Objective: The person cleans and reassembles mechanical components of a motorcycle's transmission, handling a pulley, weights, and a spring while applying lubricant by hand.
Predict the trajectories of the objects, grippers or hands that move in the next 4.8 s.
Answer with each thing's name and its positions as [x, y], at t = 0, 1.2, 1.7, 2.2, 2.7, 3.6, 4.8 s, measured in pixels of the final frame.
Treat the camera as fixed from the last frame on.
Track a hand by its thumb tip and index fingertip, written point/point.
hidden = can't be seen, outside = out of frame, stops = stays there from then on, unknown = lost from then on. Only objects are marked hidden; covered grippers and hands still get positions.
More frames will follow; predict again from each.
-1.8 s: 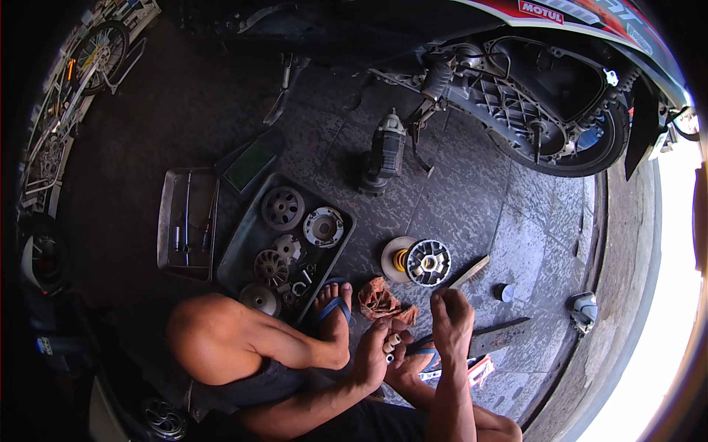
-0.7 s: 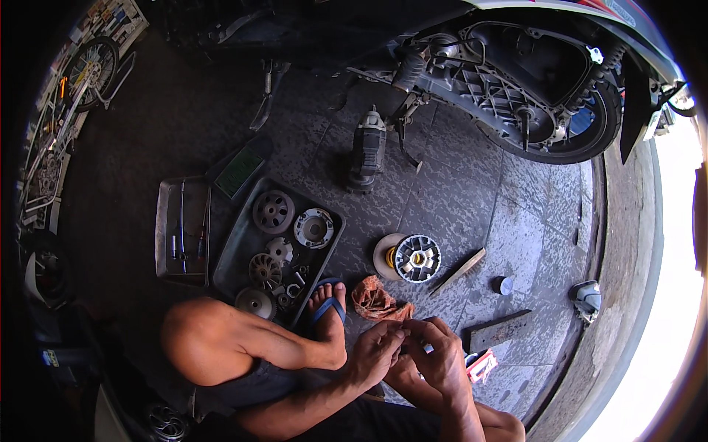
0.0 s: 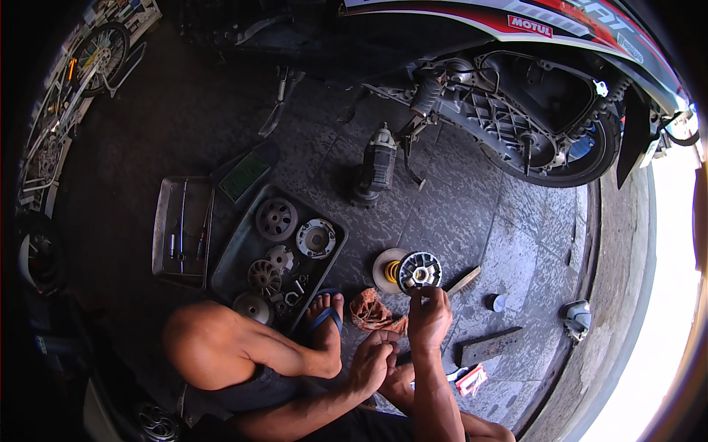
cream roller weight: hidden hidden hidden [410, 345] [409, 354] hidden [431, 358]
left hand: [388, 346]/[397, 339] [377, 335]/[392, 334] [377, 335]/[392, 334] [402, 350]/[409, 333] [403, 358]/[407, 346] [397, 348]/[395, 350] [396, 345]/[401, 346]
right hand: [419, 290]/[423, 293] [417, 300]/[426, 294] [415, 295]/[423, 293] [407, 352]/[418, 342] [405, 362]/[417, 352] [434, 324]/[438, 326] [442, 366]/[433, 356]

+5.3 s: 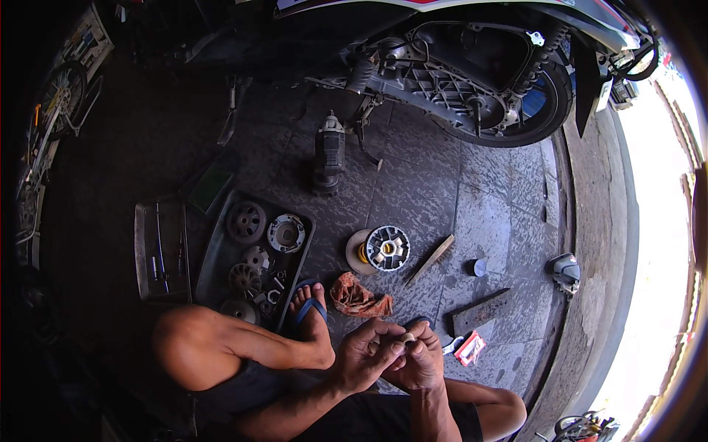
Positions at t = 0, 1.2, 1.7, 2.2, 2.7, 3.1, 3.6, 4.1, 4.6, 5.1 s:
cream roller weight: hidden hidden [380, 334] [395, 339] [398, 336] [399, 258] hidden hidden hidden hidden
cream roller weight: hidden hidden hidden hidden hidden hidden hidden [363, 319] [374, 322] [391, 265]
left hand: [397, 343]/[400, 331] [342, 311]/[369, 304] [352, 317]/[378, 305] [385, 336]/[389, 326] [389, 338]/[392, 329] [371, 327]/[376, 315] [361, 322]/[372, 311] [343, 314]/[373, 297] [347, 325]/[374, 294] [345, 311]/[364, 293]
right hand: [419, 343]/[408, 340] [398, 304]/[401, 296] [377, 342]/[381, 329] [397, 345]/[394, 333] [399, 343]/[398, 333] [400, 262]/[404, 259] [390, 239]/[397, 235] [369, 336]/[374, 321] [371, 334]/[377, 318] [390, 272]/[394, 262]

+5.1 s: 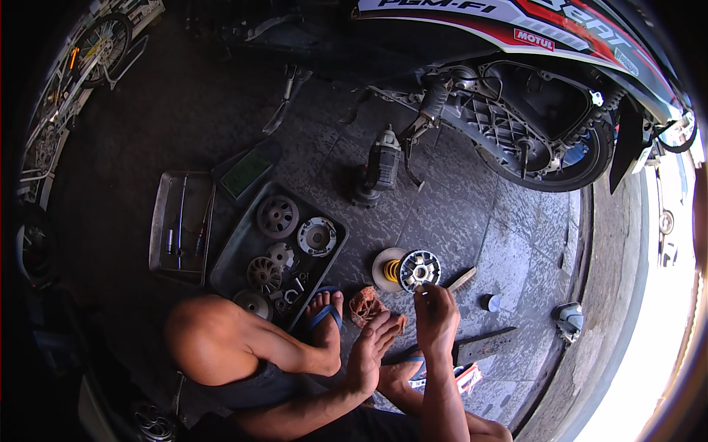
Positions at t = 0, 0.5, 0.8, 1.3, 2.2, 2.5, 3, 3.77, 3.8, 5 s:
variator pulley with roller slots: [419, 271] [419, 271] [419, 272] [412, 339] [409, 354] [402, 355] [406, 357] [421, 340] [423, 331] [423, 277]
left hand: [370, 328]/[389, 311] [374, 326]/[391, 313] [373, 325]/[391, 313] [379, 319]/[398, 308] [378, 328]/[403, 321] [378, 339]/[398, 315] [377, 335]/[402, 313] [374, 337]/[381, 315] [372, 340]/[377, 317] [289, 278]/[269, 251]
right hand: [419, 296]/[424, 287] [412, 278]/[430, 258] [399, 291]/[440, 253] [397, 365]/[436, 307] [385, 388]/[440, 329] [380, 393]/[428, 329] [367, 382]/[443, 342] [385, 358]/[454, 329] [390, 345]/[454, 320] [382, 328]/[383, 324]

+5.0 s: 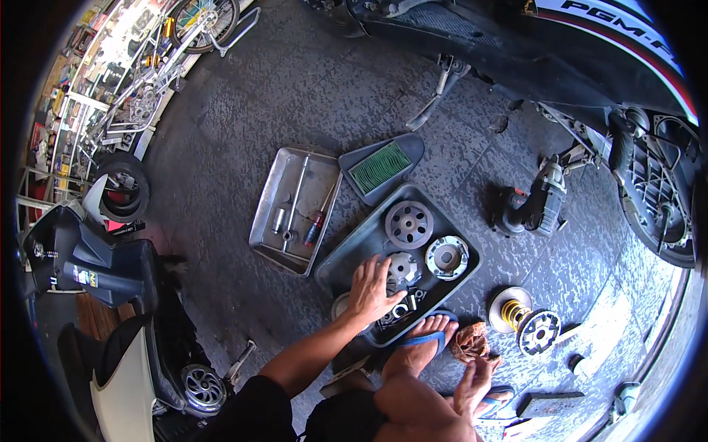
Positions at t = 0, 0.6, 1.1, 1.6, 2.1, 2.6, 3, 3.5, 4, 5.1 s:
silver ramp plate: [403, 269] [379, 255] [346, 288] [362, 336] hidden hidden hidden hidden hidden hidden
smooth steel pulley disc: [344, 307] [344, 307] [344, 307] [347, 301] [342, 285] stops
left hand: [401, 290]/[388, 257] [389, 263]/[365, 238] [332, 281]/[356, 278] [369, 336]/[355, 321] [378, 318]/[386, 289] [372, 293]/[365, 265] [381, 313]/[373, 287] [391, 320]/[400, 302] [390, 316]/[398, 303] [398, 322]/[400, 296]
right hand: [474, 363]/[476, 358] [430, 329]/[433, 323] [400, 299]/[399, 295] [402, 304]/[397, 300] [415, 295]/[414, 289] [431, 293]/[433, 290] [423, 291]/[425, 284] [445, 313]/[436, 315] [431, 329]/[430, 327] [466, 302]/[456, 300]

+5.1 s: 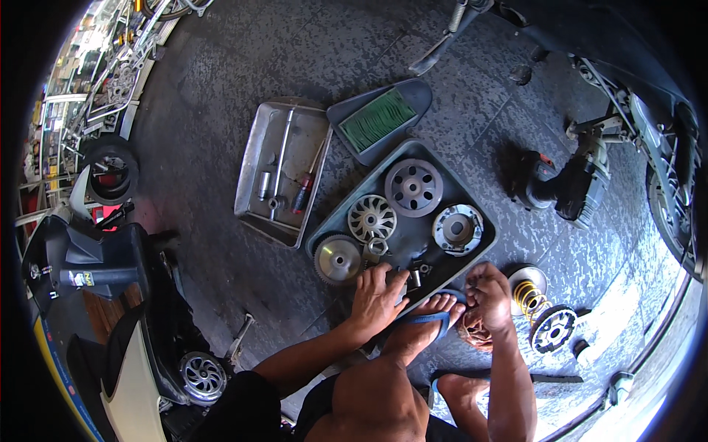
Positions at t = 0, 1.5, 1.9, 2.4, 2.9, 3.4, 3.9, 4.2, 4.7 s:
silver ramp plate: hidden [396, 306] [410, 331] [420, 311] [420, 301] [423, 296] [431, 299] [421, 287] [420, 281]
small black slide piece: hidden [442, 308] [433, 320] [431, 319] [430, 318] [436, 311] hidden hidden hidden
left hand: [401, 297]/[403, 270] [385, 272]/[424, 285] [421, 302]/[447, 308] [410, 279]/[444, 293] [405, 268]/[443, 280] [403, 268]/[441, 273] [413, 274]/[457, 279] [401, 261]/[441, 265] [395, 261]/[435, 252]
right hand: [478, 282]/[467, 279] [446, 304]/[440, 305] [432, 332]/[435, 327] [492, 317]/[480, 302] [466, 314]/[465, 306] [446, 315]/[449, 309] [460, 313]/[463, 299] [473, 315]/[471, 302] [438, 314]/[426, 316]

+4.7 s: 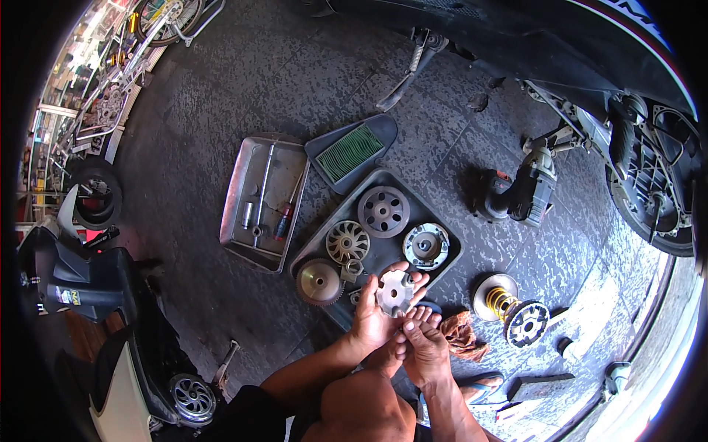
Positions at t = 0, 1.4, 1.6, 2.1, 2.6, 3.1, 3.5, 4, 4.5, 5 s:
silver ramp plate: [394, 292] [382, 297] [387, 307] [397, 320] [394, 305] [411, 303] [423, 315] [442, 345] [471, 361] [478, 349]
left hand: [370, 275]/[405, 266] [356, 261]/[401, 282] [370, 267]/[409, 297] [392, 277]/[416, 300] [386, 276]/[417, 290] [392, 276]/[421, 290] [404, 288]/[426, 302] [424, 314]/[444, 317] [469, 343]/[473, 348] [470, 333]/[477, 339]
right hand: [414, 322]/[403, 326] [423, 250]/[424, 247] [406, 281]/[410, 278] [408, 318]/[405, 301] [424, 336]/[437, 304] [420, 326]/[430, 319] [416, 340]/[449, 304] [425, 362]/[479, 330] [456, 380]/[505, 346] [451, 376]/[484, 359]

